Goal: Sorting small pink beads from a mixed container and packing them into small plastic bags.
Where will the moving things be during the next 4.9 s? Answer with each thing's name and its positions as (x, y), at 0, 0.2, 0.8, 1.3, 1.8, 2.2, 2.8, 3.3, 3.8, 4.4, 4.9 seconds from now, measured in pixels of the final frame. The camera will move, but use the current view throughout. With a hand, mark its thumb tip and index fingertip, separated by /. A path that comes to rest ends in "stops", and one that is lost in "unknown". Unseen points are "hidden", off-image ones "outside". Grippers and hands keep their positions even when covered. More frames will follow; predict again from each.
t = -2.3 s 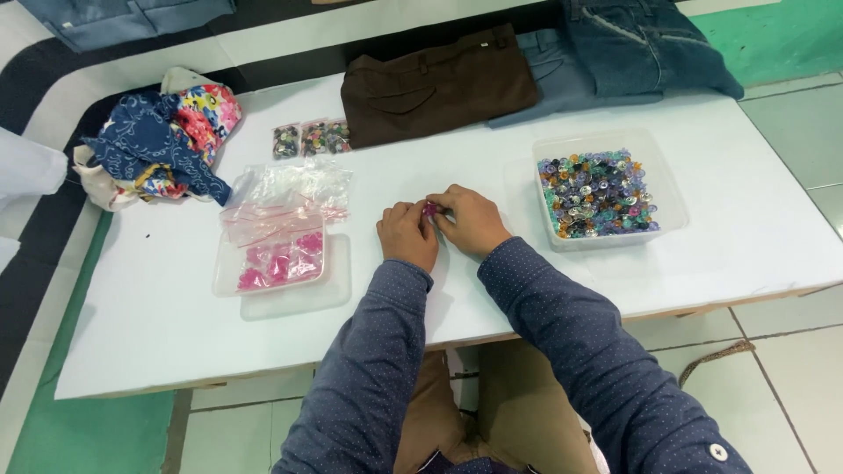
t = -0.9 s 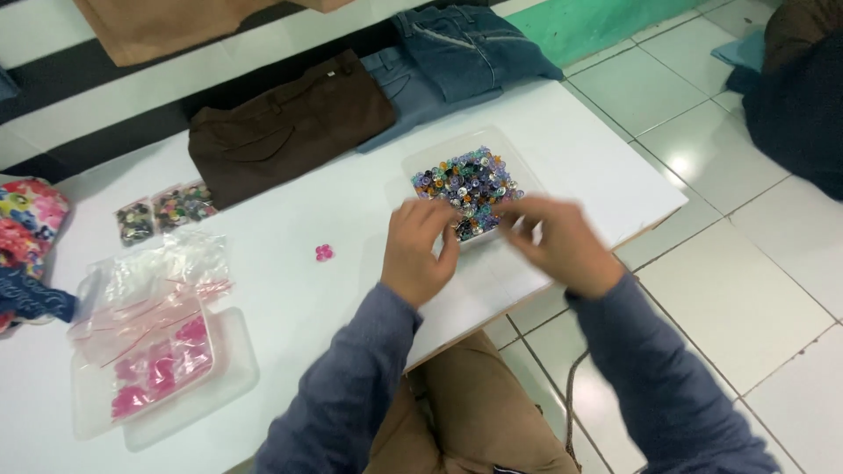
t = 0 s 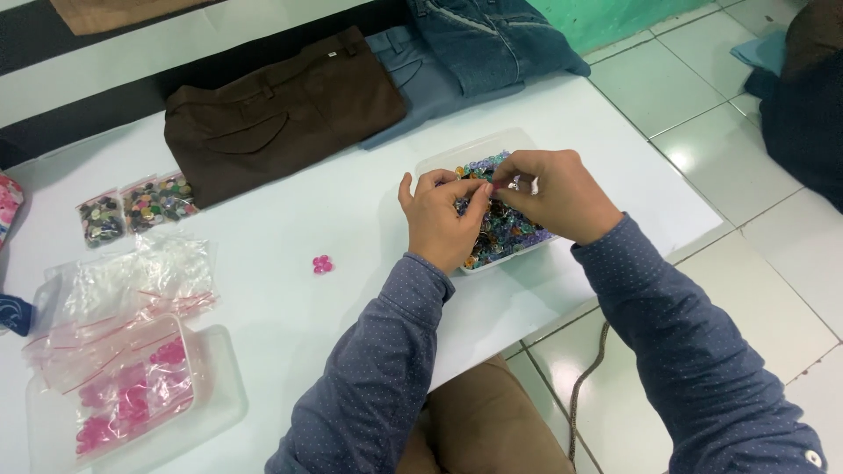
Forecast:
small pink bead: hidden hidden (476, 178) (476, 186) (478, 187) (477, 187) (480, 187) (478, 188) (471, 176) (426, 218) (312, 287)
small pink bead: hidden hidden hidden hidden hidden hidden hidden hidden (507, 169) (432, 217) (346, 266)
left hand: (484, 186)/(486, 188) (484, 185)/(487, 183) (478, 184)/(481, 175) (475, 189)/(482, 181) (478, 191)/(484, 183) (476, 191)/(484, 181) (479, 192)/(485, 181) (478, 194)/(485, 182) (473, 179)/(476, 168) (429, 226)/(426, 215) (313, 291)/(307, 287)
right hand: (507, 191)/(496, 180) (498, 196)/(490, 183) (502, 191)/(481, 192) (543, 190)/(530, 193) (514, 197)/(506, 193) (538, 190)/(536, 189) (510, 174)/(499, 172) (506, 193)/(491, 185) (511, 169)/(511, 167) (436, 222)/(431, 215) (348, 273)/(339, 264)

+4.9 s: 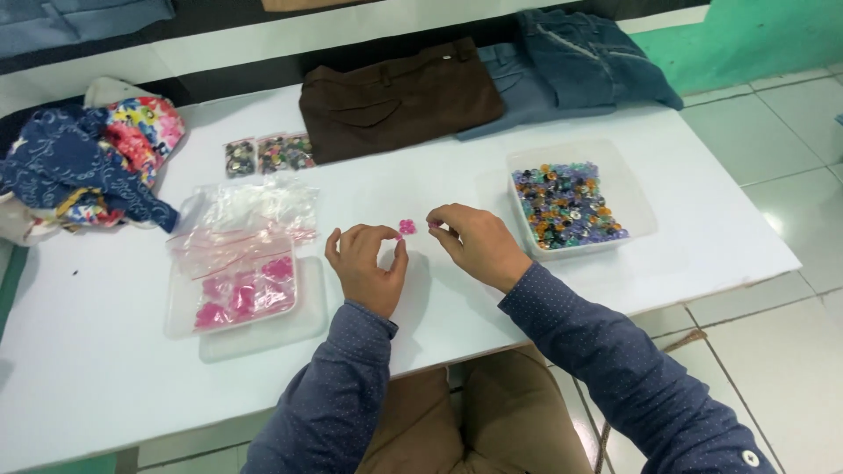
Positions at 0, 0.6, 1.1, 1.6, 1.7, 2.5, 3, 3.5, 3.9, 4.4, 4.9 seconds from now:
small pink bead: (432, 225) (415, 236) (421, 240) stops
left hand: (400, 241)/(398, 235) (407, 248)/(404, 238) (457, 280)/(461, 250) (552, 281)/(553, 248) (550, 275)/(546, 248) (542, 260)/(552, 208) (543, 276)/(538, 251) (544, 265)/(548, 223) (545, 256)/(553, 205) (544, 265)/(541, 231) (544, 265)/(547, 222)
right hand: (435, 229)/(428, 221) (415, 241)/(409, 233) (458, 289)/(453, 277) (594, 273)/(602, 242) (583, 277)/(594, 249) (597, 247)/(581, 196) (594, 282)/(588, 255) (585, 261)/(569, 228) (606, 247)/(599, 192) (583, 268)/(569, 252) (606, 241)/(583, 188)

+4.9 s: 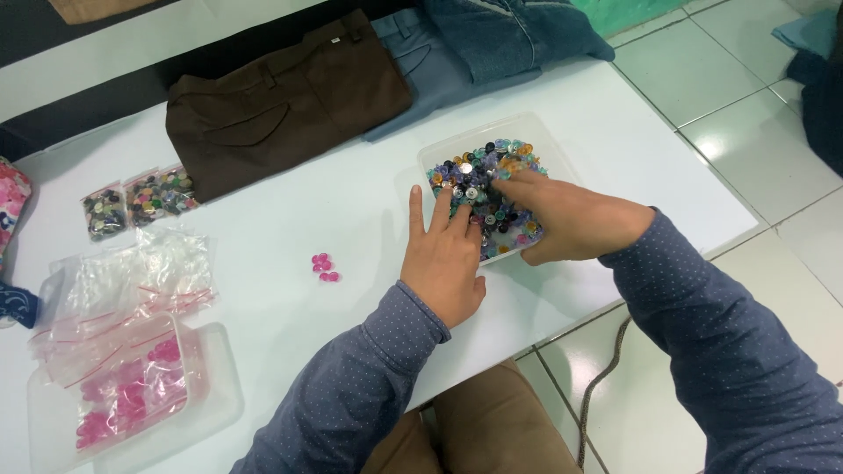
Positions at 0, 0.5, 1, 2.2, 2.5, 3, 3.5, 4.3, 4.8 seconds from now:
small pink bead: hidden hidden hidden (484, 207) (485, 204) (478, 206) (478, 200) (472, 204) (466, 206)
left hand: (477, 280)/(472, 228) (477, 291)/(478, 258) (461, 274)/(479, 243) (480, 213)/(483, 201) (480, 211)/(484, 198) (477, 210)/(483, 194) (474, 207)/(478, 195) (469, 210)/(468, 194) (464, 214)/(469, 194)
right hand: (533, 252)/(502, 187) (509, 258)/(496, 223) (494, 239)/(485, 237) (498, 214)/(527, 238) (483, 240)/(502, 258) (499, 225)/(477, 235) (529, 195)/(537, 202) (487, 233)/(485, 223) (479, 212)/(478, 199)

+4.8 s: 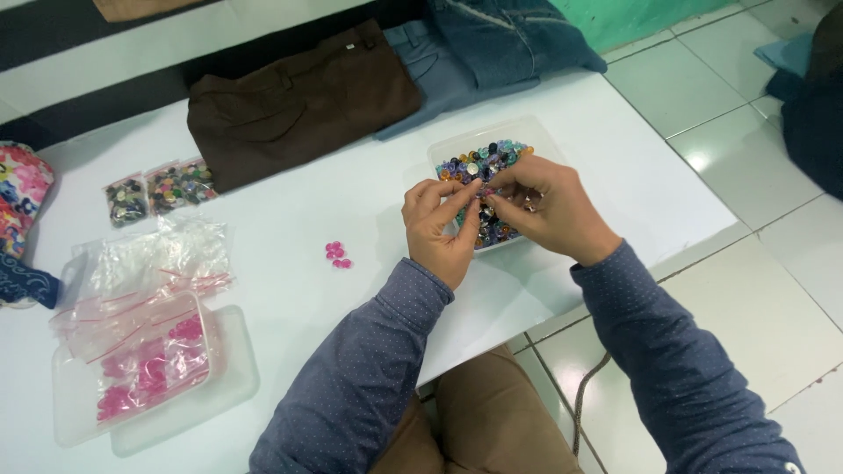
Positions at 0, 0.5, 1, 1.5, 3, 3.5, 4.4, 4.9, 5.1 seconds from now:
small clear zip bag: hidden hidden hidden hidden (127, 291) (100, 289) (321, 202) (326, 212) (329, 212)
small pink bead: (477, 194) (445, 219) (335, 279) (345, 276) hidden hidden hidden hidden hidden
small pink bead: (487, 192) (491, 185) (363, 275) (350, 278) hidden hidden (355, 273) stops
left hand: (475, 201)/(480, 183) (443, 234)/(447, 216) (337, 287)/(331, 275) (351, 282)/(332, 262) (112, 297)/(119, 292) (69, 281)/(69, 269) (311, 195)/(320, 196) (323, 205)/(328, 220) (325, 207)/(327, 222)
right hand: (489, 199)/(489, 187) (487, 191)/(493, 183) (367, 283)/(366, 276) (354, 286)/(353, 273) (135, 292)/(132, 279) (102, 281)/(93, 277) (326, 209)/(323, 195) (336, 220)/(326, 213) (341, 215)/(331, 215)

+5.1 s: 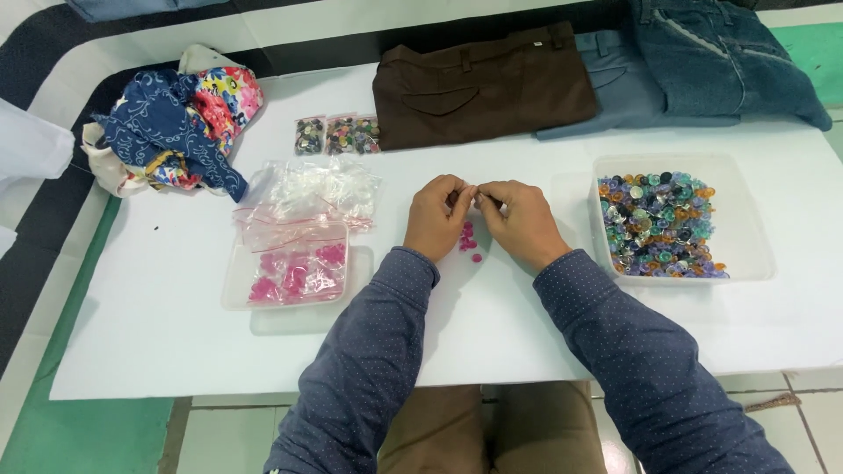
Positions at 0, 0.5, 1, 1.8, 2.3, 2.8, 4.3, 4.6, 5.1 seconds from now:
small clear zip bag: (472, 192) (470, 188) (474, 189) (480, 186) (479, 190) (486, 188) (463, 181) (478, 184) (447, 169)
small pink bead: (477, 257) (477, 257) (477, 257) (477, 257) (477, 257) (477, 257) (490, 225) (499, 166) hidden
left hand: (471, 186)/(467, 201) (468, 183)/(469, 196) (475, 189)/(473, 199) (474, 187)/(477, 183) (480, 200)/(483, 173) (499, 203)/(485, 158) (479, 188)/(459, 153) (495, 196)/(474, 156) (467, 171)/(441, 139)
right hand: (481, 198)/(471, 196) (478, 192)/(472, 190) (473, 203)/(475, 200) (490, 191)/(492, 190) (494, 189)/(485, 181) (497, 180)/(492, 181) (493, 227)/(488, 215) (495, 171)/(497, 164) (482, 176)/(485, 178)

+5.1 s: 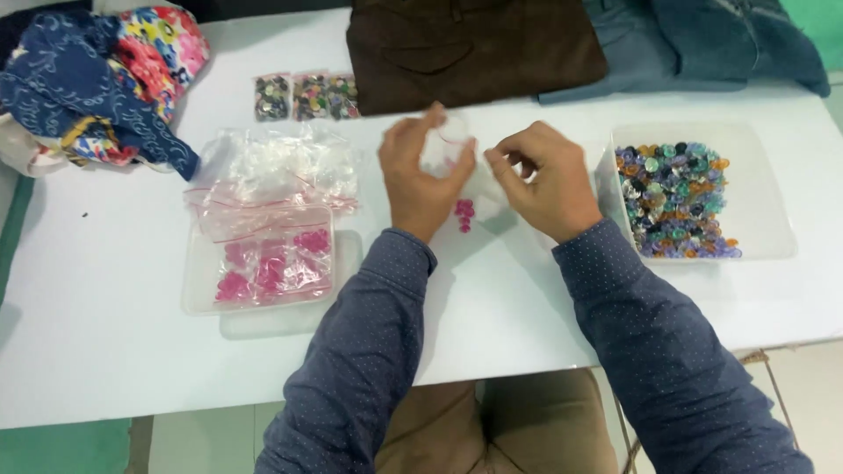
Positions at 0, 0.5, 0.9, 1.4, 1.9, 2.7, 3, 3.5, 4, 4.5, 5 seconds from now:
small clear zip bag: (447, 144) (441, 146) (449, 151) (448, 150) (451, 154) (477, 167) (477, 164) (436, 147) (466, 158) (446, 149) (438, 151)
cluster of pink beads: (464, 209) (461, 215) (464, 213) (459, 220) (459, 220) hidden hidden (454, 220) (508, 146) (444, 161) (433, 164)
left hand: (470, 145)/(440, 106) (461, 146)/(434, 111) (468, 151)/(441, 117) (468, 149)/(440, 114) (471, 155)/(446, 120) (499, 173)/(477, 128) (498, 174)/(479, 129) (454, 148)/(426, 112) (487, 164)/(464, 122) (463, 151)/(438, 114) (457, 153)/(430, 117)
right hand: (490, 152)/(494, 154) (475, 220)/(463, 206) (479, 220)/(466, 207) (479, 209)/(472, 197) (482, 207)/(485, 193) (520, 152)/(517, 147) (508, 144)/(510, 129) (464, 234)/(459, 213) (509, 153)/(504, 141) (498, 171)/(495, 166) (465, 221)/(461, 213)

